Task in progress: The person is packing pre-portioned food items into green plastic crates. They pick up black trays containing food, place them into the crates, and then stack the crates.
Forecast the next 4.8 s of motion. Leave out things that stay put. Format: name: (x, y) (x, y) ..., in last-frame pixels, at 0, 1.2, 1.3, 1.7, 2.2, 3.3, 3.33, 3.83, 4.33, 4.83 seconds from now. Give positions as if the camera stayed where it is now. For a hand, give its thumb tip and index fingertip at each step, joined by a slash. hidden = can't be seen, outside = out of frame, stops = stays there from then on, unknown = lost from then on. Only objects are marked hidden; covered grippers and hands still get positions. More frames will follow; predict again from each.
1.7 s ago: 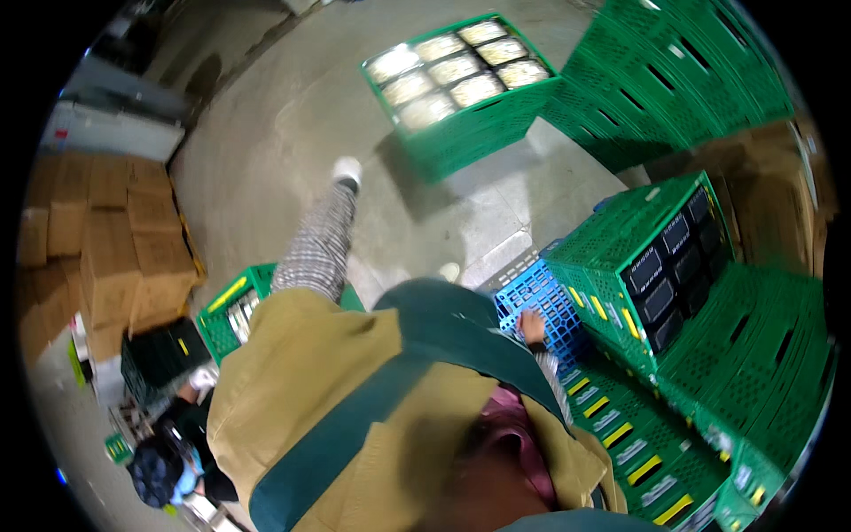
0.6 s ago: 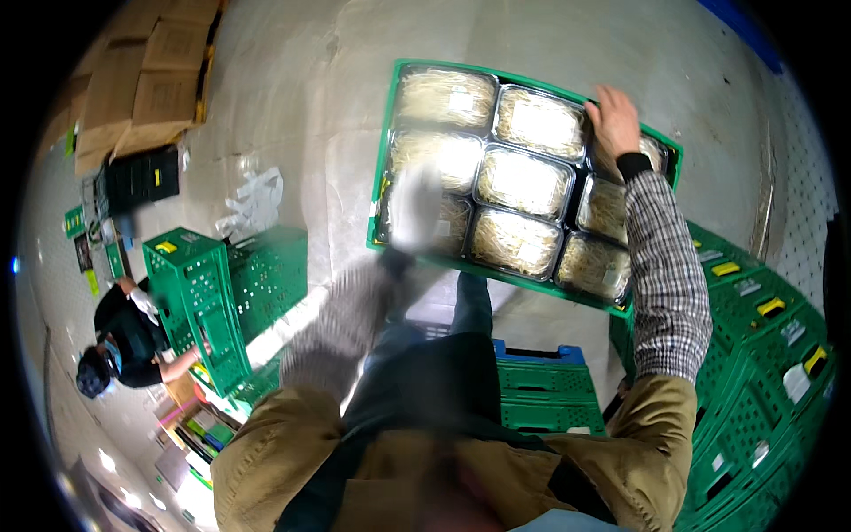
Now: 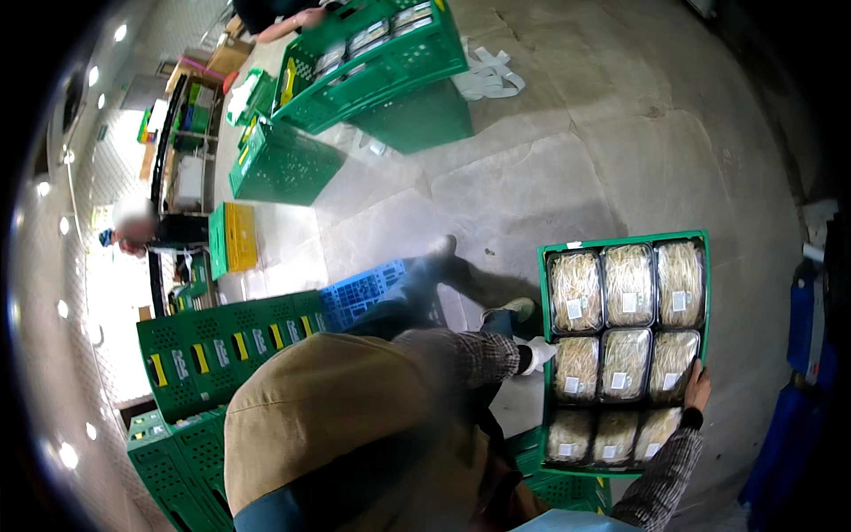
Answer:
green crate of sprout trays: (625, 356) (223, 228) (242, 244) (245, 252) (251, 152) (270, 111) (270, 111) (270, 111) hidden hidden
left hand: (553, 344)/(551, 346) (173, 314)/(183, 316) (169, 318)/(179, 319) (171, 307)/(185, 318) (206, 158)/(210, 171) (258, 93)/(254, 85) (253, 93)/(247, 86) (368, 128)/(383, 112) (654, 245)/(654, 237) (687, 282)/(676, 287)
right hand: (696, 359)/(701, 365) (179, 126)/(222, 107) (185, 131)/(223, 121) (220, 138)/(249, 148) (278, 100)/(285, 116) (311, 168)/(311, 170) (324, 164)/(325, 167) (550, 353)/(541, 343) (644, 388)/(630, 384) (653, 395)/(646, 389)

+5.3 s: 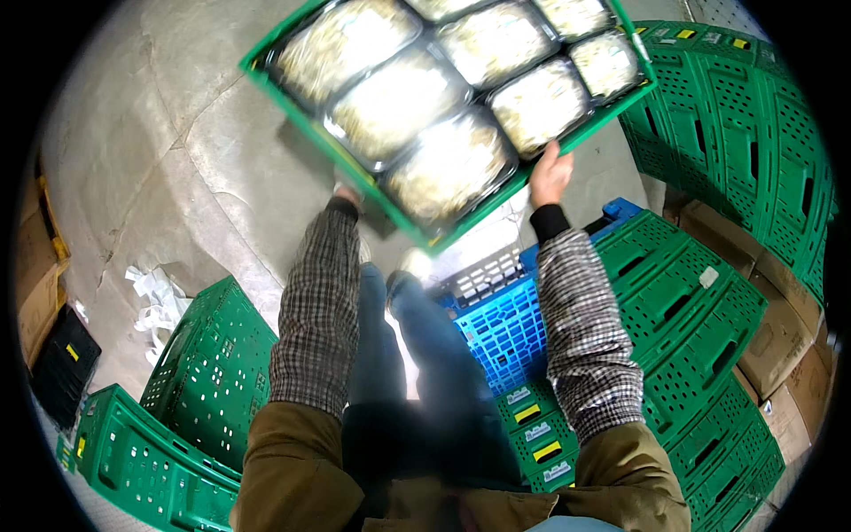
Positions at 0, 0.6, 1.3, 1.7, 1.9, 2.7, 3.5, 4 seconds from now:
short stack of green crates with sprout trays: (452, 100) (368, 234) (371, 242) (437, 208) (476, 167) (516, 89) (430, 164) (371, 243)
tall stack of green crates: (738, 140) (738, 140) (738, 140) (738, 140) (733, 126) (695, 120) (688, 133) (684, 227)
left hand: (339, 139)/(356, 138) (229, 288)/(238, 285) (320, 345)/(303, 330) (491, 111)/(455, 70) (473, 90)/(447, 89) (475, 90)/(466, 96) (491, 80)/(486, 79) (518, 70)/(508, 74)
right hand: (551, 144)/(553, 148) (389, 341)/(406, 331) (616, 236)/(613, 242) (650, 97)/(652, 99) (630, 41)/(629, 41) (622, 37)/(630, 37) (606, 98)/(608, 96) (574, 195)/(575, 185)

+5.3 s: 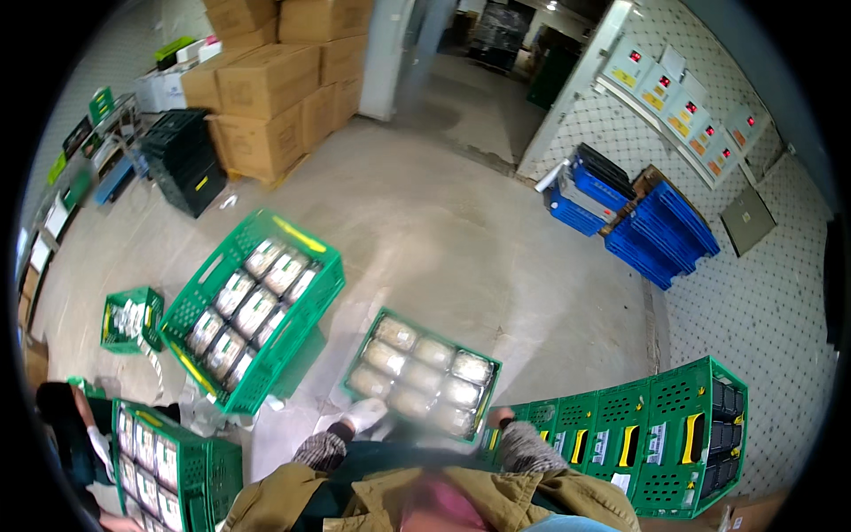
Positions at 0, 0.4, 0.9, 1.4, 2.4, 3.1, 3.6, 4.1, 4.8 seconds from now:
pair of black sprout trays: hidden hidden hidden outside outside (207, 335) (220, 375) hidden hidden
pair of black sprout trays: hidden hidden hidden (155, 462) (154, 470) (257, 269) (240, 298) (229, 304) (229, 304)
left hand: (378, 407)/(376, 410) (315, 425)/(312, 422) (210, 462)/(218, 467) outside unknown
right hand: (481, 415)/(488, 415) (474, 400)/(481, 406) (340, 361)/(347, 356) (157, 424)/(156, 421) (149, 446)/(151, 442) (261, 239)/(266, 232) (252, 321)/(240, 312) (141, 439)/(146, 444) (160, 478)/(165, 480)

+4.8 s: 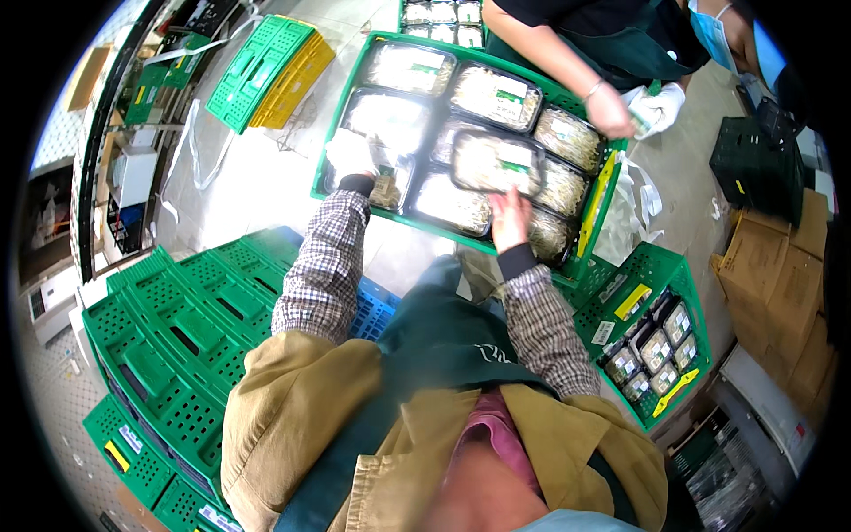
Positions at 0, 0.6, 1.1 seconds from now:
pair of black sprout trays: (379, 149) (374, 149) (480, 257)
pair of black sprout trays: (479, 177) (453, 176) (610, 357)
left hand: (378, 135)/(352, 134) (320, 113)/(310, 117) (445, 192)/(434, 193)
right hand: (523, 191)/(517, 195) (503, 122)/(509, 118) (635, 351)/(634, 352)

